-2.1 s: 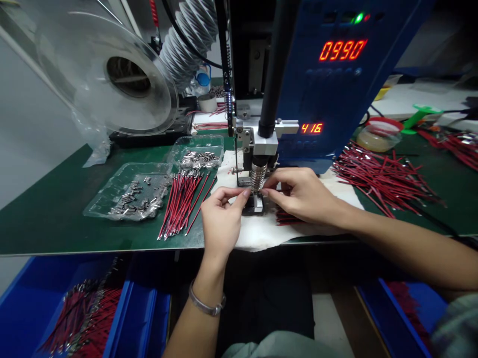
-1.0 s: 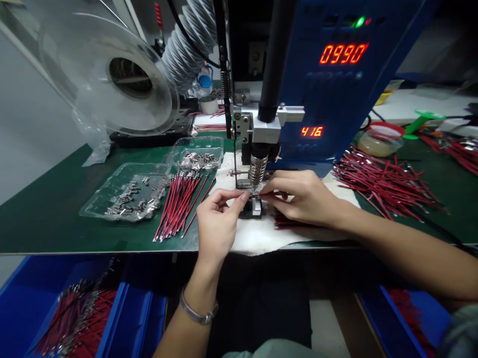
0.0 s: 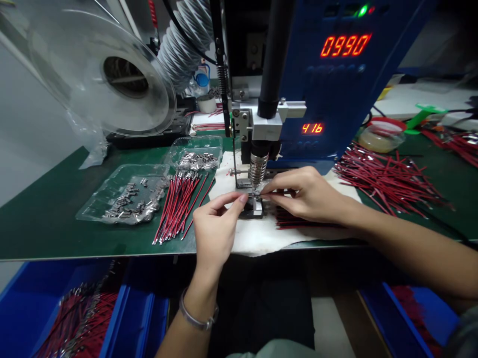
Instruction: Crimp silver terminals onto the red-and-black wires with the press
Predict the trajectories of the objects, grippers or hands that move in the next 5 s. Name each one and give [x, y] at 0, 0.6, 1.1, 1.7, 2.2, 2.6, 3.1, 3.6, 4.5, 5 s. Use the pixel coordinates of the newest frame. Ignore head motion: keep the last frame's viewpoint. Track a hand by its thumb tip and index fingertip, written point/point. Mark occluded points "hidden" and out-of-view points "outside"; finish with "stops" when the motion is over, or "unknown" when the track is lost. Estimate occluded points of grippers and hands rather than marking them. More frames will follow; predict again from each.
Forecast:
red-and-black wire: [270, 194] [270, 194] [271, 195] [270, 194] [271, 194] [271, 194] [271, 195] [284, 216] [188, 189] [188, 186]
small silver terminal: [252, 196] [253, 196] [253, 196] [252, 197] [252, 197] [251, 197] [252, 197] [264, 218] hidden hidden
left hand: [246, 198]/[243, 195] [249, 198]/[245, 199] [248, 198]/[244, 199] [248, 198]/[246, 198] [247, 198]/[245, 198] [246, 197]/[245, 197] [246, 197]/[245, 198] [281, 231]/[287, 235] [203, 191]/[193, 199] [196, 192]/[190, 197]
right hand: [269, 196]/[260, 198] [269, 197]/[262, 199] [272, 197]/[264, 200] [272, 197]/[264, 199] [272, 197]/[264, 199] [271, 197]/[264, 199] [272, 196]/[265, 200] [278, 224]/[277, 222] [286, 206]/[286, 206] [292, 210]/[286, 211]

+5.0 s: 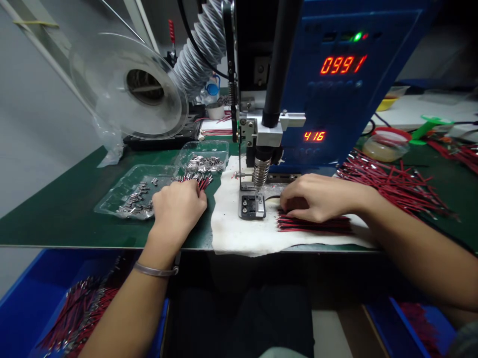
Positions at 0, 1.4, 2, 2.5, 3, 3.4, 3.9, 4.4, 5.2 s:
red-and-black wire: hidden hidden [298, 210] [291, 208] [273, 194] stops
small silver terminal: hidden [166, 170] [235, 177] [247, 190] [254, 191] [256, 193] stops
left hand: [203, 193]/[196, 197] [171, 175]/[165, 174] [236, 179]/[233, 179] [249, 192]/[243, 187] [253, 194]/[254, 190] [256, 194]/[254, 193] [256, 194]/[250, 196] stops
right hand: [293, 213]/[287, 215] [290, 204]/[285, 209] [281, 207]/[275, 209] [282, 205]/[277, 206] [272, 198]/[265, 199] stops

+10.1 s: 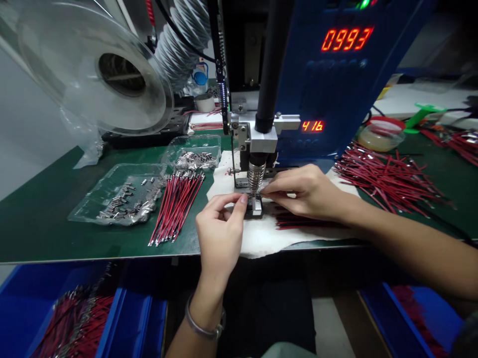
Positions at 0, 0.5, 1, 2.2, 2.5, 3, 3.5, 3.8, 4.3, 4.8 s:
red-and-black wire: [270, 194] [270, 194] [269, 195] [171, 203] [173, 194] hidden hidden hidden hidden hidden
small silver terminal: [252, 196] [251, 195] [242, 198] hidden hidden hidden hidden hidden hidden hidden
red-and-black wire: hidden hidden hidden hidden hidden hidden [297, 208] [275, 196] [269, 195] [270, 194]
small silver terminal: hidden hidden hidden hidden hidden hidden hidden [182, 165] [247, 187] [251, 191]
left hand: [247, 198]/[244, 200] [247, 198]/[244, 199] [242, 206]/[239, 204] [185, 196]/[175, 205] [180, 191]/[170, 198] [128, 190]/[122, 187] [143, 181]/[140, 180] [179, 172]/[180, 168] [246, 190]/[245, 188] [251, 192]/[249, 193]
right hand: [271, 196]/[264, 198] [271, 197]/[264, 198] [276, 198]/[267, 198] [289, 206]/[285, 204] [290, 205]/[282, 207] [290, 204]/[283, 208] [286, 204]/[281, 207] [275, 197]/[270, 198] [268, 199]/[262, 197] [269, 198]/[263, 198]

